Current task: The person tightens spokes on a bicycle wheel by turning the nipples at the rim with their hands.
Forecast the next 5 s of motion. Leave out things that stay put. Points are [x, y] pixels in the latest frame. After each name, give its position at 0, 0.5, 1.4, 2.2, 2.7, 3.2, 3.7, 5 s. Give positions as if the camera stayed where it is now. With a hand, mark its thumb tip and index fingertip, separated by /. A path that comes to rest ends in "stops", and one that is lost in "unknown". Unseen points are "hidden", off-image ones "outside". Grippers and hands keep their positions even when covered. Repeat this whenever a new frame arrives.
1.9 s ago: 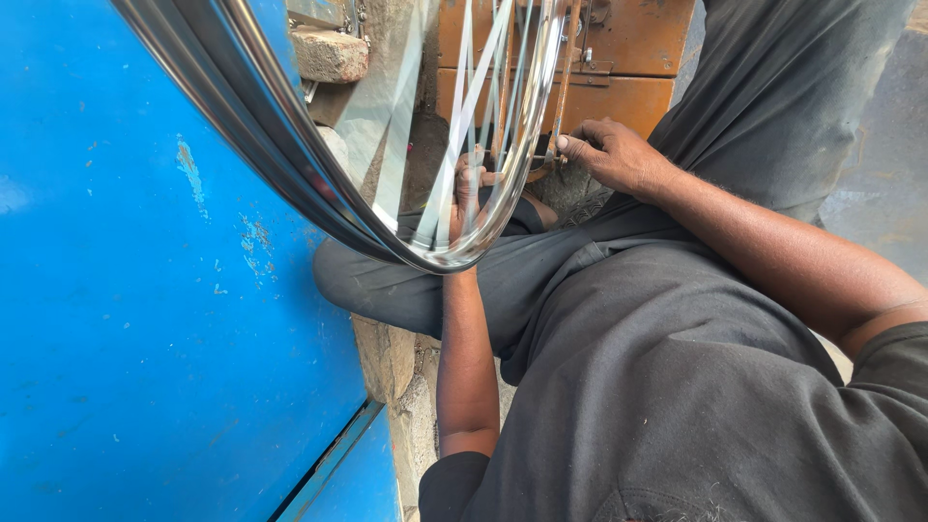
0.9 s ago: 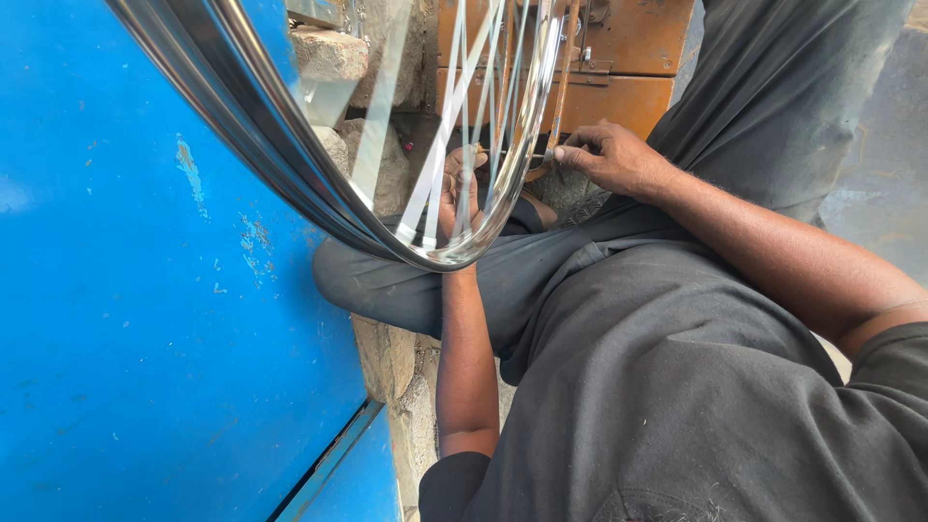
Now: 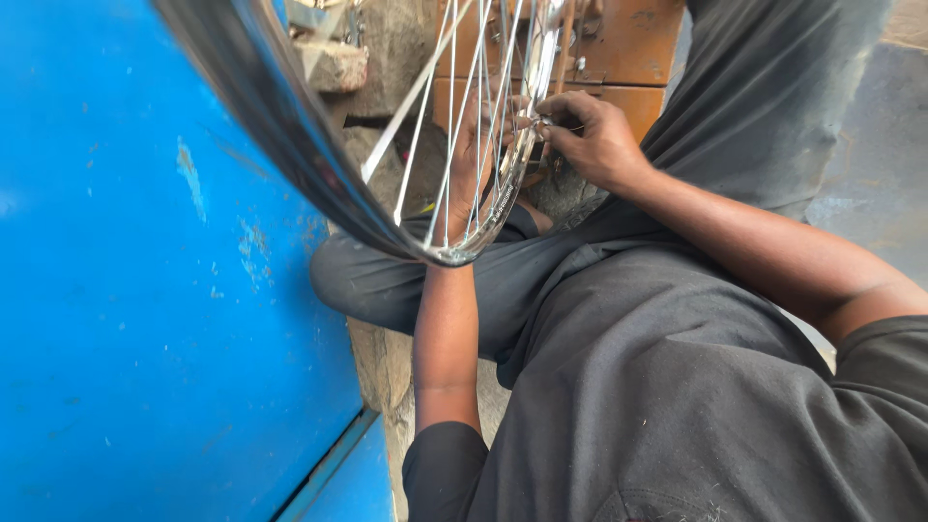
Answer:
chrome spoked bicycle wheel: [392, 119] [395, 128] [389, 125] [398, 128] [391, 109] [386, 92] [406, 106] [413, 120]
small metal spoke wrench: [539, 120] [526, 129] [518, 145] [524, 130] [521, 145] [509, 157] [533, 97] [516, 138]
left hand: [486, 121]/[498, 90] [477, 134]/[494, 108] [498, 134]/[492, 153] [471, 133]/[493, 127] [508, 139]/[503, 131] [516, 147]/[496, 142] [502, 147]/[494, 134] [519, 146]/[498, 130]
right hand: [545, 132]/[543, 110] [528, 135]/[528, 117] [515, 147]/[509, 136] [522, 136]/[530, 121] [514, 156]/[519, 129] [516, 161]/[518, 145] [532, 103]/[535, 93] [509, 143]/[504, 136]

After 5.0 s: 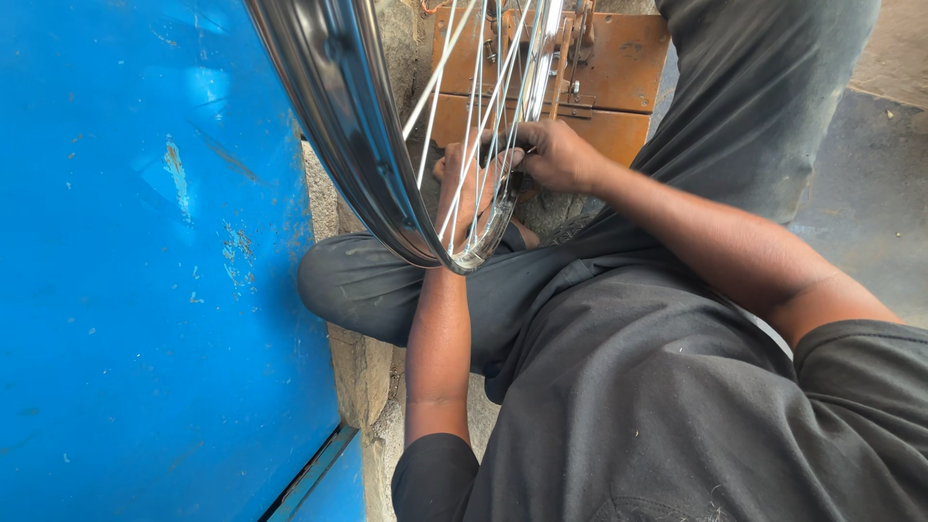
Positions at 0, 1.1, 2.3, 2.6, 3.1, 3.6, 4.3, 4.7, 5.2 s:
chrome spoked bicycle wheel: [415, 125] [418, 123] [415, 127] [414, 125] [412, 123] [408, 136] [385, 140] [382, 142] [371, 139]
small metal spoke wrench: [515, 149] [514, 147] [517, 143] [519, 141] [539, 113] [561, 133] stops
left hand: [518, 157]/[498, 141] [506, 150]/[497, 134] [512, 147]/[499, 120] [516, 149]/[499, 130] [479, 111]/[472, 86] [414, 134]/[410, 112] [443, 171]/[441, 159] [449, 164]/[459, 157] [491, 231]/[478, 205]
right hand: [508, 154]/[503, 147] [506, 158]/[509, 140] [513, 150]/[522, 138] [509, 150]/[509, 130] [532, 122]/[537, 110] [558, 118]/[562, 120] stops

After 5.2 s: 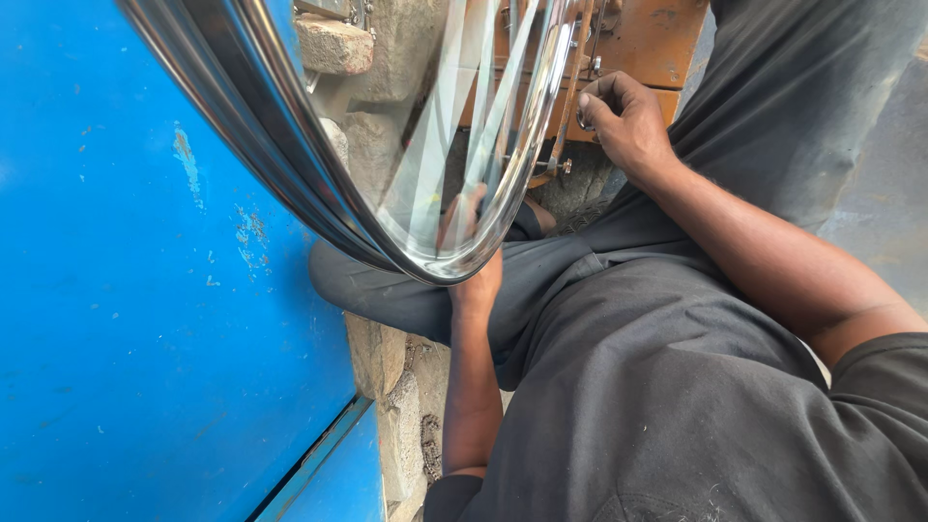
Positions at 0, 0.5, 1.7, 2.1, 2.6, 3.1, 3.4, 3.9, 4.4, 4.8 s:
chrome spoked bicycle wheel: [380, 128] [380, 127] [378, 131] [380, 131] [390, 129] [394, 124] [389, 123] [384, 120] [397, 112] [402, 109]
small metal spoke wrench: [584, 119] hidden hidden hidden [526, 158] [517, 164] [514, 154] [552, 119] [517, 144] [523, 140]
left hand: [503, 222]/[489, 195] [533, 226]/[488, 188] [534, 226]/[501, 192] [535, 224]/[505, 199] [469, 267]/[442, 219] [504, 158]/[500, 135] [529, 164]/[504, 151] [515, 165]/[513, 173] [511, 146]/[508, 125] [530, 142]/[502, 134]
right hand: [583, 99]/[586, 104] [560, 169]/[577, 157] [567, 159]/[579, 154] [568, 158]/[578, 159] [536, 160]/[529, 142] [508, 179]/[507, 167] [511, 169]/[497, 156] [557, 110]/[556, 105] [515, 149]/[525, 134] [517, 148]/[513, 151]

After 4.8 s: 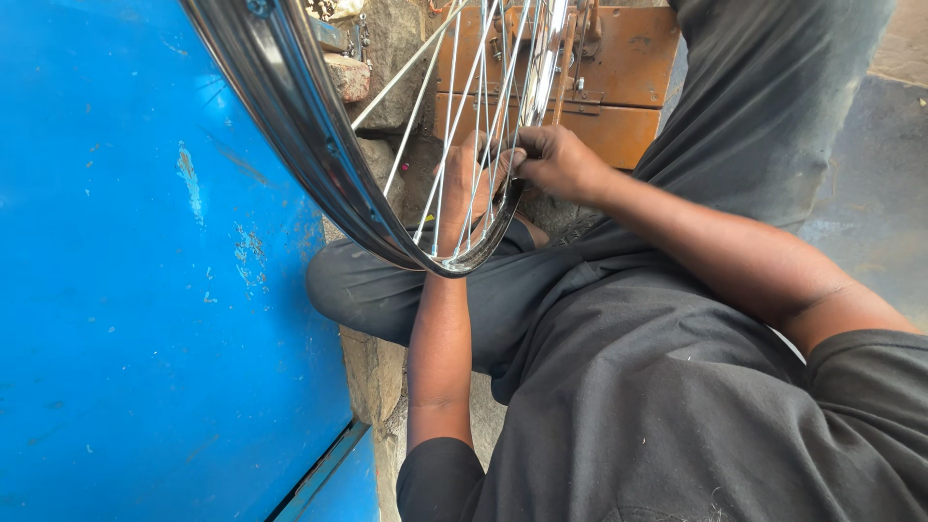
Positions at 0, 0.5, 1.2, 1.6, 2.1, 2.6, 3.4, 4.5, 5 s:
small metal spoke wrench: [513, 154] [537, 130] [519, 151] [519, 150] [532, 136] [517, 148] [514, 147] [538, 134] [521, 145]
left hand: [519, 155]/[492, 149] [514, 168]/[500, 164] [518, 159]/[504, 137] [517, 153]/[492, 139] [512, 172]/[505, 167] [503, 144]/[494, 133] [511, 143]/[499, 126] [517, 168]/[504, 160] [509, 147]/[500, 128]
right hand: [507, 162]/[503, 165] [537, 130]/[537, 117] [510, 155]/[508, 141] [513, 161]/[501, 138] [537, 138]/[537, 124] [508, 152]/[508, 138] [516, 154]/[527, 145] [540, 136]/[540, 128] [518, 149]/[535, 138]

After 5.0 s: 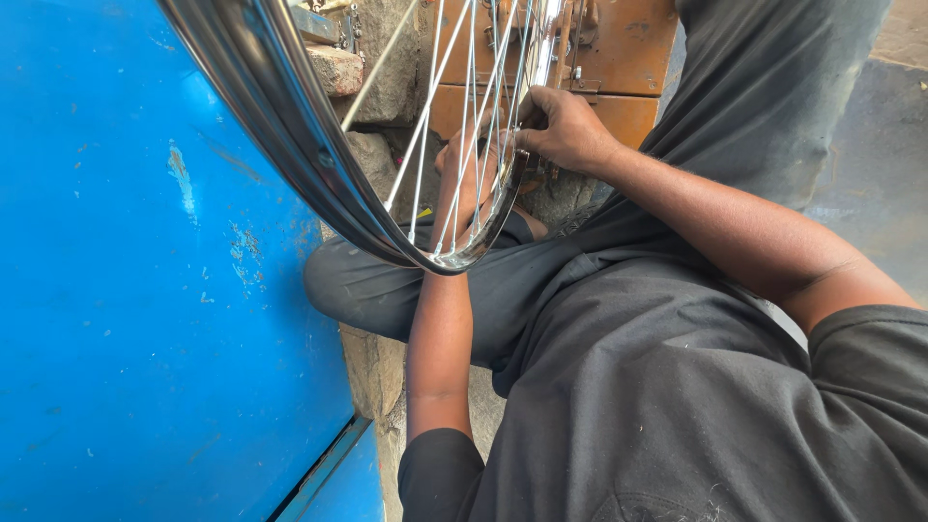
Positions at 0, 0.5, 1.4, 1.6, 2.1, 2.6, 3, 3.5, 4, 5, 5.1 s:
small metal spoke wrench: [515, 136] [514, 151] [513, 138] [514, 139] [509, 153] [518, 134] [519, 144] [505, 159] [510, 153] [505, 163] [505, 164]
left hand: [501, 139]/[493, 120] [517, 141]/[504, 133] [496, 137]/[485, 133] [500, 135]/[494, 133] [486, 127]/[486, 132] [472, 125]/[472, 120] [473, 140]/[482, 136] [487, 136]/[490, 140] [474, 134]/[472, 137] [477, 136]/[496, 151] [477, 138]/[493, 149]
right hand: [511, 141]/[529, 129] [514, 158]/[518, 144] [519, 142]/[517, 136] [512, 142]/[518, 136] [502, 161]/[518, 139] [517, 140]/[513, 119] [521, 156]/[520, 140] [500, 167]/[505, 140] [509, 160]/[504, 149] [501, 172]/[509, 143] [503, 170]/[509, 141]

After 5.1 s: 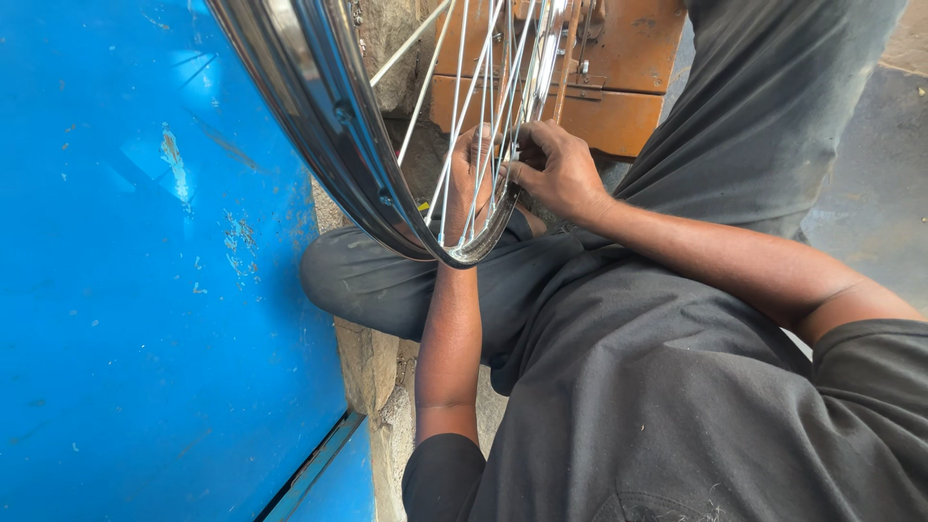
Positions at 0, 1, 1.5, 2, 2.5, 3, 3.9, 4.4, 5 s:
chrome spoked bicycle wheel: [406, 120] [399, 137] [403, 140] [387, 138] [375, 145] [358, 143] [348, 136] [358, 135] [365, 126]
small metal spoke wrench: [510, 158] [557, 129] [580, 116] [574, 120] [574, 121] [574, 123] [576, 154] [558, 156] [534, 159]
left hand: [484, 130]/[498, 143] [353, 131]/[380, 56] [456, 127]/[479, 110] [435, 143]/[446, 140] [458, 137]/[454, 135] [487, 220]/[468, 201] [525, 225]/[481, 198] [521, 224]/[485, 198] [501, 264]/[456, 231]
right hand: [508, 164]/[516, 135] [580, 100]/[583, 99] [578, 95]/[579, 94] [573, 98]/[573, 100] [574, 97]/[575, 102] [572, 98]/[572, 100] [555, 169]/[565, 160] [562, 145]/[571, 150] [540, 159]/[533, 143]

